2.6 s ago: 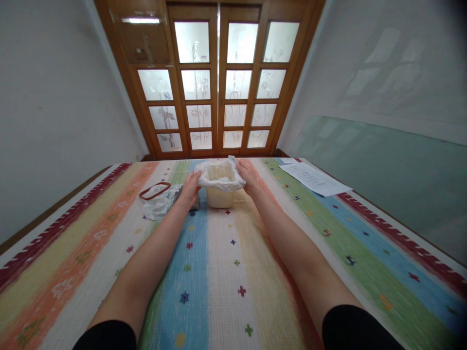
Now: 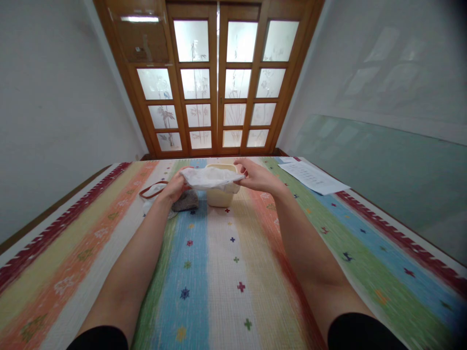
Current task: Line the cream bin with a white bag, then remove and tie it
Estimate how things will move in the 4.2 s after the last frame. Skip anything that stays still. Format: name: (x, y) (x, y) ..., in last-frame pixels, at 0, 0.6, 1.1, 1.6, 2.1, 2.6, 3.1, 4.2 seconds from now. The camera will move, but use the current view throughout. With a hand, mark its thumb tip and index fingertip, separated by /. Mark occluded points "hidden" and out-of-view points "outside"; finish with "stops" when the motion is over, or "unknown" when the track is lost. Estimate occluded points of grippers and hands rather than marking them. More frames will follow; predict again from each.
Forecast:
white plastic bag: (212, 178) (220, 178) (218, 170) (220, 166) (221, 165) (223, 170) (229, 164) (195, 178)
left hand: (192, 175)/(194, 169) (197, 181)/(198, 170) (183, 169)/(181, 163) (176, 169)/(174, 167) (169, 167)/(169, 167) (176, 160)/(176, 163) (218, 188)/(220, 182) (168, 168)/(167, 165)
right hand: (236, 181)/(232, 165) (244, 170)/(240, 159) (248, 168)/(244, 160) (266, 161)/(260, 157) (270, 150)/(267, 151) (262, 142)/(244, 150) (248, 149)/(235, 153) (214, 190)/(211, 181)

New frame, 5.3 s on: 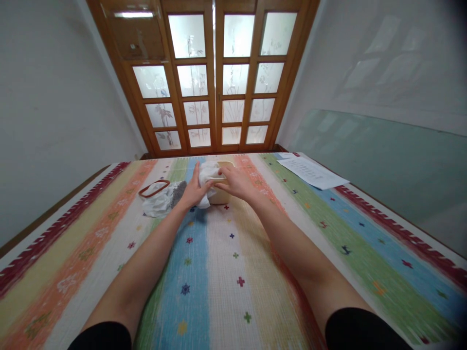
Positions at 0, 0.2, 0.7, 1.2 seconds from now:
white plastic bag: (208, 179) (208, 176) (209, 171) (218, 176)
cream plastic bin: (223, 187) (222, 184) (226, 177) (230, 182)
left hand: (211, 182)/(198, 162) (207, 185)/(204, 169) (209, 177)/(211, 177) (216, 179)/(222, 177)
right hand: (216, 184)/(218, 177) (218, 182)/(224, 178) (225, 175)/(229, 172) (225, 175)/(229, 163)

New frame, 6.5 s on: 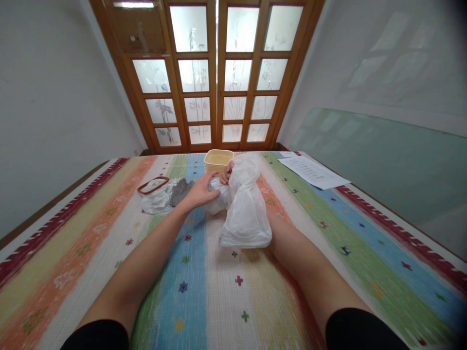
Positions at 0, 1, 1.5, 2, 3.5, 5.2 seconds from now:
white plastic bag: (243, 204) (247, 207) (250, 199) (261, 169) (223, 169) (233, 205)
left hand: (219, 192)/(221, 174) (221, 189)/(217, 186) (211, 187)/(214, 188) (201, 186)/(205, 188) (197, 182)/(198, 177) (223, 191)/(222, 192)

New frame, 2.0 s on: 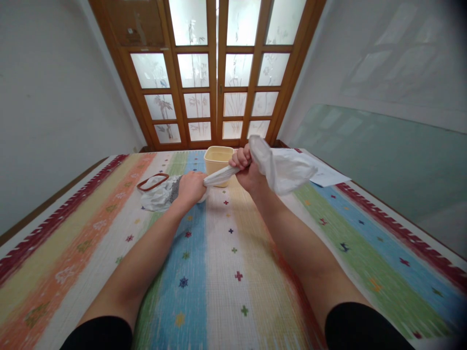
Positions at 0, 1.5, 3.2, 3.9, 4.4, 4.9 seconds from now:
white plastic bag: (261, 166) (223, 165) (234, 202) (228, 210) (200, 174) (199, 174)
left hand: (202, 183)/(205, 185) (198, 179)/(198, 174) (223, 187)/(222, 189) (238, 201)/(227, 202) (215, 169)/(212, 186) (209, 167)/(208, 184)

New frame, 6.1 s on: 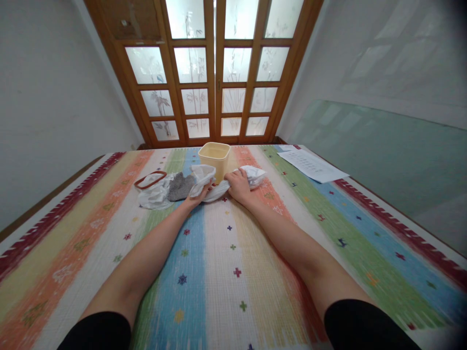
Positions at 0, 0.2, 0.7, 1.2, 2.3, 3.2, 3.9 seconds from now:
white plastic bag: (204, 179) (199, 179) (198, 181) (196, 181) (194, 182) (190, 171) (190, 186)
left hand: (212, 179)/(212, 187) (208, 175)/(210, 187) (207, 175)/(211, 187) (207, 178)/(214, 181) (210, 178)/(211, 178) (196, 160)/(204, 170) (219, 182)/(219, 181)
right hand: (230, 185)/(224, 181) (227, 187)/(219, 184) (228, 189)/(224, 188) (228, 183)/(228, 183) (227, 183)/(227, 182) (222, 191)/(222, 192) (215, 191)/(217, 191)

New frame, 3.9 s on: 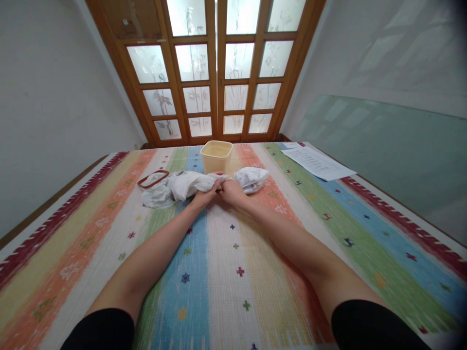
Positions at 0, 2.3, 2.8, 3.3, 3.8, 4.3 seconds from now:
white plastic bag: (193, 185) (201, 161) (206, 178) (202, 182) (209, 187) (213, 183)
left hand: (221, 181)/(221, 179) (166, 146)/(175, 142) (180, 156)/(177, 154) (172, 148)/(168, 157) (188, 158)/(180, 144) (184, 155)/(184, 152)
right hand: (218, 189)/(219, 190) (239, 160)/(239, 162) (234, 165)/(231, 164) (210, 191)/(211, 186) (224, 167)/(224, 170) (229, 161)/(229, 164)

